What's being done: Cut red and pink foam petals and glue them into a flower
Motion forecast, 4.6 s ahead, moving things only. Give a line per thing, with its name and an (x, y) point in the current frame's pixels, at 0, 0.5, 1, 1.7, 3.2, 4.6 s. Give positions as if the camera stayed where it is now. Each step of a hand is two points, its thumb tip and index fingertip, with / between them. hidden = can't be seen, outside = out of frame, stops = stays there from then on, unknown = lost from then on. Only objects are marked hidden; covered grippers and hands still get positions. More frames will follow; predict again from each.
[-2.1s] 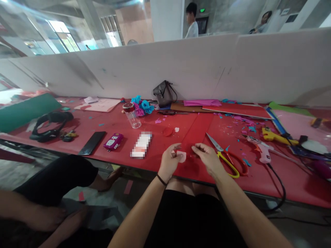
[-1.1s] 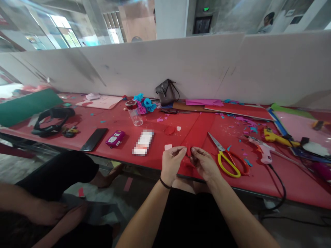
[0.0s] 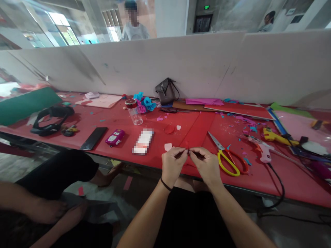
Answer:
red cut petals: (188, 147) (188, 148) (196, 145) (190, 146) (170, 126) (166, 125)
left hand: (186, 152)/(189, 152) (186, 153)/(189, 153) (179, 146)/(177, 149) (184, 154)/(191, 149) (165, 133)/(167, 130) (161, 145)/(162, 145)
right hand: (189, 152)/(188, 153) (190, 153)/(189, 155) (201, 147)/(204, 149) (191, 149)/(194, 149) (194, 156)/(192, 154) (188, 165)/(186, 168)

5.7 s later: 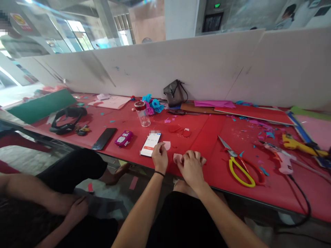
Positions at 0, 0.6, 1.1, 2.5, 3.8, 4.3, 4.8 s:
scissors with yellow and red handles: (237, 163) (237, 163) (235, 160) (248, 165) (247, 168) stops
larger pink petal template: (177, 158) (180, 149) (180, 149) (180, 149) (181, 150) (179, 146) (187, 156)
left hand: (162, 147)/(165, 144) (167, 148)/(171, 146) (182, 157)/(187, 148) (167, 169)/(177, 167) (177, 151)/(176, 152) (173, 146)/(171, 144) (181, 157)/(180, 153)
right hand: (179, 158)/(182, 160) (188, 153)/(187, 152) (241, 173)/(240, 163) (237, 164)/(240, 162) (235, 168)/(234, 159) (234, 169)/(237, 164) (235, 168)/(236, 162)

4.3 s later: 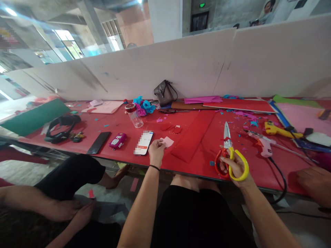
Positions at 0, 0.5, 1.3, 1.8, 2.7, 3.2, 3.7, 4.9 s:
scissors with yellow and red handles: (230, 156) (230, 155) (230, 157) (230, 156) (243, 186) (232, 184) (225, 186) (212, 163)
larger pink petal template: (168, 142) (178, 150) (180, 138) (192, 153) (192, 153) (180, 145) (173, 148) (171, 146)
long red craft strip: (192, 136) (192, 136) (197, 129) (201, 134) (202, 135) (196, 132) (193, 134) (192, 132)
left hand: (164, 143)/(163, 141) (173, 153)/(172, 149) (181, 139)/(179, 138) (183, 150)/(188, 151) (187, 155)/(181, 153) (178, 146)/(175, 145) (173, 151)/(172, 147) (173, 149)/(166, 143)
right hand: (219, 157)/(222, 153) (219, 157)/(221, 152) (220, 158)/(226, 154) (221, 158)/(226, 155) (234, 187)/(234, 192) (226, 185)/(222, 189) (221, 189)/(219, 190) (211, 164)/(205, 167)

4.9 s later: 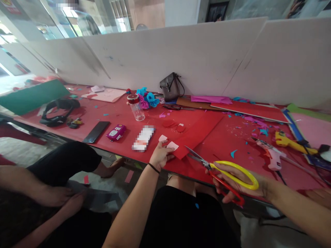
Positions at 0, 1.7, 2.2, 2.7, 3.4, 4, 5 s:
scissors with yellow and red handles: (218, 172) (213, 171) (211, 171) (206, 164) (207, 166) (201, 162) (226, 149)
larger pink petal template: (173, 146) (174, 149) (174, 149) (172, 148) (173, 149) (173, 149) (193, 155)
left hand: (174, 149)/(168, 141) (176, 153)/(171, 142) (176, 153)/(171, 143) (175, 152)/(170, 143) (175, 152)/(171, 143) (175, 153)/(172, 144) (196, 158)/(192, 151)
right hand: (216, 172)/(208, 173) (199, 166)/(205, 175) (200, 169)/(207, 178) (196, 158)/(201, 171) (196, 165)/(202, 173) (189, 154)/(195, 167) (214, 155)/(214, 149)

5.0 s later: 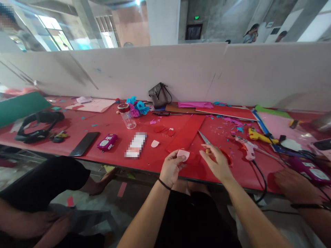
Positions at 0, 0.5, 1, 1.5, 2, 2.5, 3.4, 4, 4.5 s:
larger pink petal template: (183, 155) (191, 159) (189, 159) (190, 160) (189, 159) (192, 155) (192, 158) (183, 158) (173, 146)
small red rectangular piece: (190, 158) (200, 160) (198, 160) (199, 160) (198, 159) (200, 157) (199, 157) (189, 160) (179, 147)
left hand: (187, 157)/(182, 152) (194, 153)/(190, 154) (191, 153)/(188, 154) (194, 158)/(192, 157) (192, 159)/(192, 157) (193, 155)/(189, 151) (197, 157)/(194, 157) (187, 156)/(185, 156) (176, 143)/(171, 146)
right hand: (202, 152)/(201, 148) (197, 156)/(199, 155) (195, 158)/(199, 151) (194, 157)/(193, 157) (195, 159)/(197, 156) (197, 155)/(200, 153) (196, 157)/(200, 152) (215, 156)/(214, 148) unknown

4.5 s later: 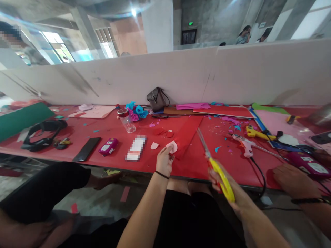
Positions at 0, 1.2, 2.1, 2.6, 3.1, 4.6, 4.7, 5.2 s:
scissors with yellow and red handles: hidden (210, 186) (210, 187) (211, 185) hidden (198, 169) (200, 165) (201, 196)
larger pink petal template: (172, 147) (188, 156) (188, 156) (188, 157) (186, 160) (194, 181) (192, 174) (178, 154)
small red rectangular piece: (177, 147) (192, 158) (192, 160) (192, 161) (187, 166) (190, 178) (189, 179) (174, 152)
left hand: (174, 144)/(170, 148) (190, 153)/(187, 154) (190, 154)/(188, 154) (191, 155)/(189, 154) (188, 156)/(185, 156) (193, 181)/(187, 185) (190, 174)/(186, 176) (179, 156)/(178, 156)

